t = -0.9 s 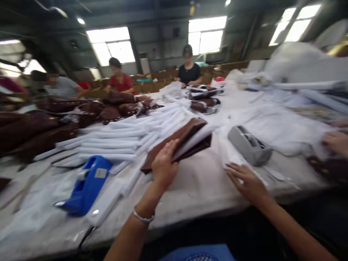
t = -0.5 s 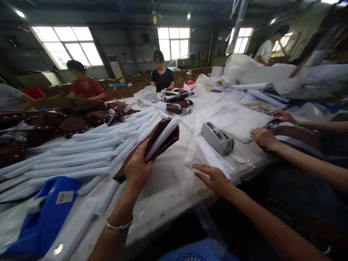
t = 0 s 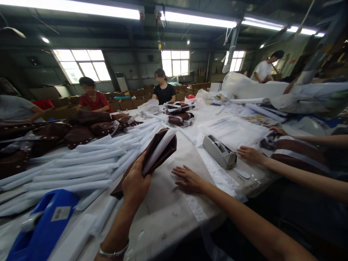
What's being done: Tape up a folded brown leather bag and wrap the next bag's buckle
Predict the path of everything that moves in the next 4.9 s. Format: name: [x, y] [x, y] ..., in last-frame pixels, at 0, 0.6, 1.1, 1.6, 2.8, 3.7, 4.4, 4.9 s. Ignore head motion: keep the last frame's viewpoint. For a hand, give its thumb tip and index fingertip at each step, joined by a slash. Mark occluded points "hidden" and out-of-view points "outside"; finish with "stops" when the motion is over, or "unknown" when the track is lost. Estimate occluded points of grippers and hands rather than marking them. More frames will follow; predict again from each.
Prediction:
brown leather bag: [150, 159] [159, 172] [162, 179] stops
translucent plastic strip: [188, 190] [188, 194] [190, 200] [190, 202] [184, 177] stops
left hand: [146, 171]/[143, 152] [159, 189]/[169, 169] [169, 192]/[179, 181] [172, 191]/[179, 182] [184, 197]/[187, 187] [183, 196]/[185, 187] stops
right hand: [175, 183]/[173, 171] [196, 150]/[193, 146] [174, 155]/[178, 154] [170, 152]/[173, 151] [194, 190]/[188, 179] [185, 181]/[181, 175] [192, 191]/[183, 186] [198, 191]/[190, 192]

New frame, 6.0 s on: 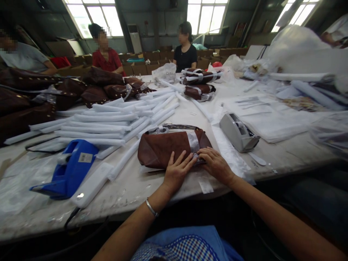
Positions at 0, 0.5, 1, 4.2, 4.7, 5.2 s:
brown leather bag: [174, 148] [174, 149] [175, 147] [183, 149] [175, 148] [175, 148]
left hand: [188, 167]/[197, 159] [196, 165]/[196, 157] [194, 164]/[197, 156] stops
right hand: [201, 162]/[197, 158] [202, 162]/[196, 157] [214, 194]/[208, 180] unknown

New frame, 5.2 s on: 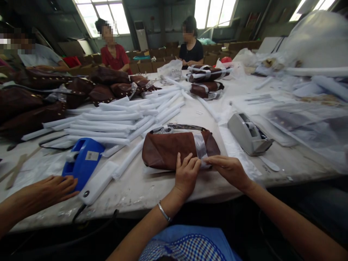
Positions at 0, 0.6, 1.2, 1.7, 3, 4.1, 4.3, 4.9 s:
translucent plastic strip: [201, 148] [200, 149] [200, 147] [201, 148] [201, 148] [202, 152] [201, 157] [197, 146]
left hand: [199, 165]/[201, 162] [198, 167]/[201, 163] [196, 166]/[203, 157] [194, 165]/[204, 158] [193, 166]/[204, 158] [198, 167]/[204, 160] [195, 170]/[201, 164] [159, 168]/[168, 159]
right hand: [212, 162]/[205, 161] [203, 154]/[200, 146] [204, 148]/[203, 137] [261, 131]/[264, 137] [275, 162]/[261, 160] [194, 136]/[190, 127] [192, 142]/[188, 133] [197, 152]/[194, 150]

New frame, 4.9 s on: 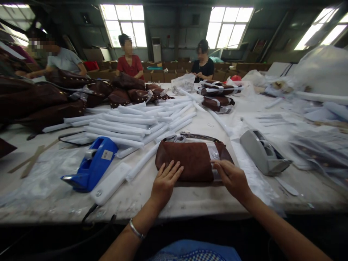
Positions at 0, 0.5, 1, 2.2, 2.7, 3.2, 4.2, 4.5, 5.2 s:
brown leather bag: [192, 160] [192, 157] [192, 151] [186, 140] [179, 132] [196, 142] [200, 163] [199, 164] [202, 168]
translucent plastic strip: [214, 158] [213, 156] [213, 146] [198, 130] [183, 122] [214, 135] [230, 175] [230, 176] [236, 179]
translucent plastic strip: hidden hidden hidden [219, 181] [199, 185] [195, 183] hidden hidden [190, 139]
left hand: [173, 175]/[184, 168] [175, 177]/[183, 167] [174, 176]/[178, 163] [168, 164]/[166, 152] [164, 160]/[156, 149] [172, 165]/[179, 154] [191, 178]/[199, 174] [192, 180]/[198, 174] [194, 183]/[202, 178]
right hand: [215, 164]/[210, 161] [203, 175]/[200, 172] [197, 166]/[192, 159] [226, 174]/[223, 166] [189, 172]/[185, 158] [227, 160]/[222, 169] unknown

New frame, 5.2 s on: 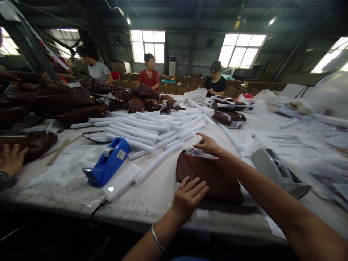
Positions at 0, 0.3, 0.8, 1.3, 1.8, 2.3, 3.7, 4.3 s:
brown leather bag: [211, 178] [217, 183] [218, 184] [219, 184] [227, 181] [225, 181] [221, 178] [219, 174]
translucent plastic strip: [246, 194] [248, 194] [252, 194] [251, 188] [251, 183] [252, 185] [246, 181] [243, 178]
translucent plastic strip: [200, 149] [198, 145] [211, 155] [198, 148] [210, 179] [208, 181] [203, 177] [204, 174]
left hand: [202, 193]/[210, 189] [208, 200]/[215, 195] [205, 200]/[214, 196] [212, 204]/[219, 199] [204, 201]/[209, 196] [201, 198]/[211, 192] [196, 192]/[206, 185] [198, 192]/[205, 180]
right hand: [194, 146]/[196, 134] [192, 142]/[197, 129] [208, 152]/[205, 150] [199, 142]/[194, 139] [219, 188]/[208, 185] [236, 238]/[229, 225] [212, 235]/[207, 227] [215, 199]/[206, 195]

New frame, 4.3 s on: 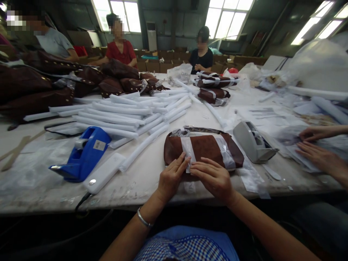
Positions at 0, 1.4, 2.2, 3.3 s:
left hand: [184, 169]/[189, 158] [187, 175]/[192, 162] [186, 171]/[192, 167] [184, 172]/[188, 169]
right hand: [199, 174]/[190, 172] [193, 170]/[191, 166] [201, 198]/[190, 195] [190, 157]/[188, 156]

